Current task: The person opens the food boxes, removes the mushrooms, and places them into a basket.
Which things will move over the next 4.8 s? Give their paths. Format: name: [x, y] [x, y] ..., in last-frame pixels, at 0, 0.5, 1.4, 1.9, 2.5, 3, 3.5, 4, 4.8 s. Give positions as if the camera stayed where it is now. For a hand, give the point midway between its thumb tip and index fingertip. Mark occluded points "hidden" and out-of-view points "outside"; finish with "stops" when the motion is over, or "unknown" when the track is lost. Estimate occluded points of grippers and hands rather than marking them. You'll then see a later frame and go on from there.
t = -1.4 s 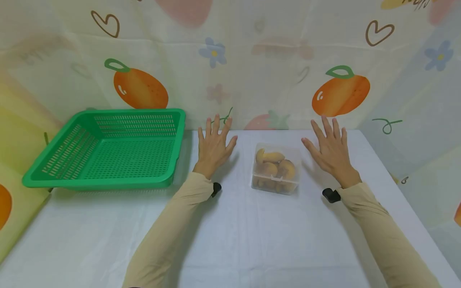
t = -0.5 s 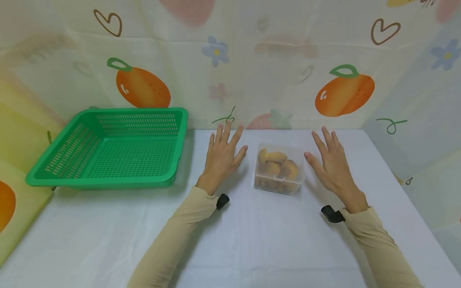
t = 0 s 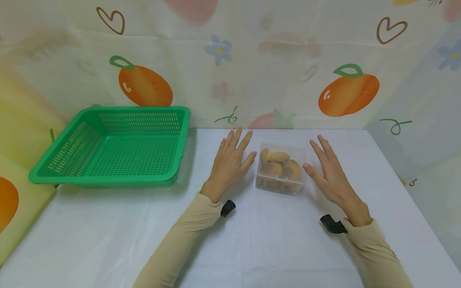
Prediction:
left hand: [248, 143] [258, 151] [277, 177] stops
right hand: [302, 152] [294, 160] [290, 166] stops

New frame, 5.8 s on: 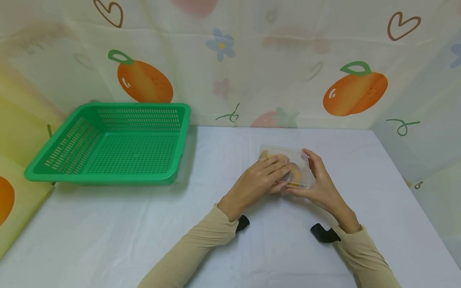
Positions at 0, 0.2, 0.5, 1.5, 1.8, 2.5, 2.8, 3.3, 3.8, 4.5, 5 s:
slender yellow mushroom: [276, 156] [276, 156] [276, 156] [276, 156] [276, 156] [274, 161] [274, 161] [274, 161] [274, 158] [265, 157] [262, 160]
left hand: [282, 176] [282, 174] [275, 165] [257, 146] [262, 156] [263, 161] [262, 159] [263, 162] [263, 159] [252, 153] [253, 163]

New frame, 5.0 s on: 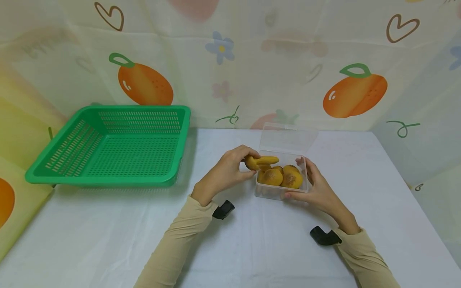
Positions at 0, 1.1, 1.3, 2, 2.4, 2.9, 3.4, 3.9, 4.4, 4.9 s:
slender yellow mushroom: [261, 162] [237, 157] [227, 154] [194, 144] [177, 142] [165, 146] [156, 149] [156, 157] [159, 162] [164, 170]
left hand: [253, 165] [232, 162] [220, 159] [188, 151] [172, 148] [161, 151] [152, 154] [154, 160] [157, 163] [158, 161]

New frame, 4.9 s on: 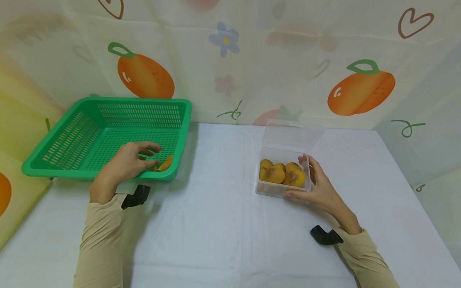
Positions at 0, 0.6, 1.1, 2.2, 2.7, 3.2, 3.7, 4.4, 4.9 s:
thick-stemmed yellow mushroom: [274, 174] [274, 174] [274, 174] [274, 174] [274, 174] [275, 173] [275, 172] [270, 160] [268, 158]
left hand: [158, 156] [171, 150] [197, 154] [252, 162] [268, 169] [278, 173] [278, 173] [267, 162] [264, 164]

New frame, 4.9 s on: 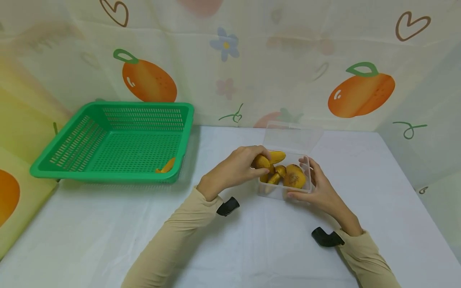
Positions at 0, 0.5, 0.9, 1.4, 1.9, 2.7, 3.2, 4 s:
thick-stemmed yellow mushroom: [269, 160] [263, 162] [250, 161] [225, 153] [197, 146] [166, 140] [159, 145] [160, 155]
left hand: [264, 166] [258, 164] [245, 164] [220, 157] [193, 150] [163, 143] [155, 148] [157, 156]

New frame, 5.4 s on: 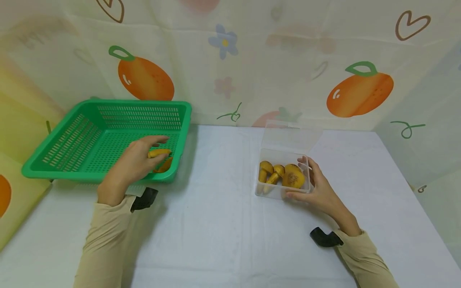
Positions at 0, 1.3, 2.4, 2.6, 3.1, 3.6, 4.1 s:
left hand: [165, 148] [198, 153] [265, 171] [274, 173] [290, 177] [295, 177] [289, 177]

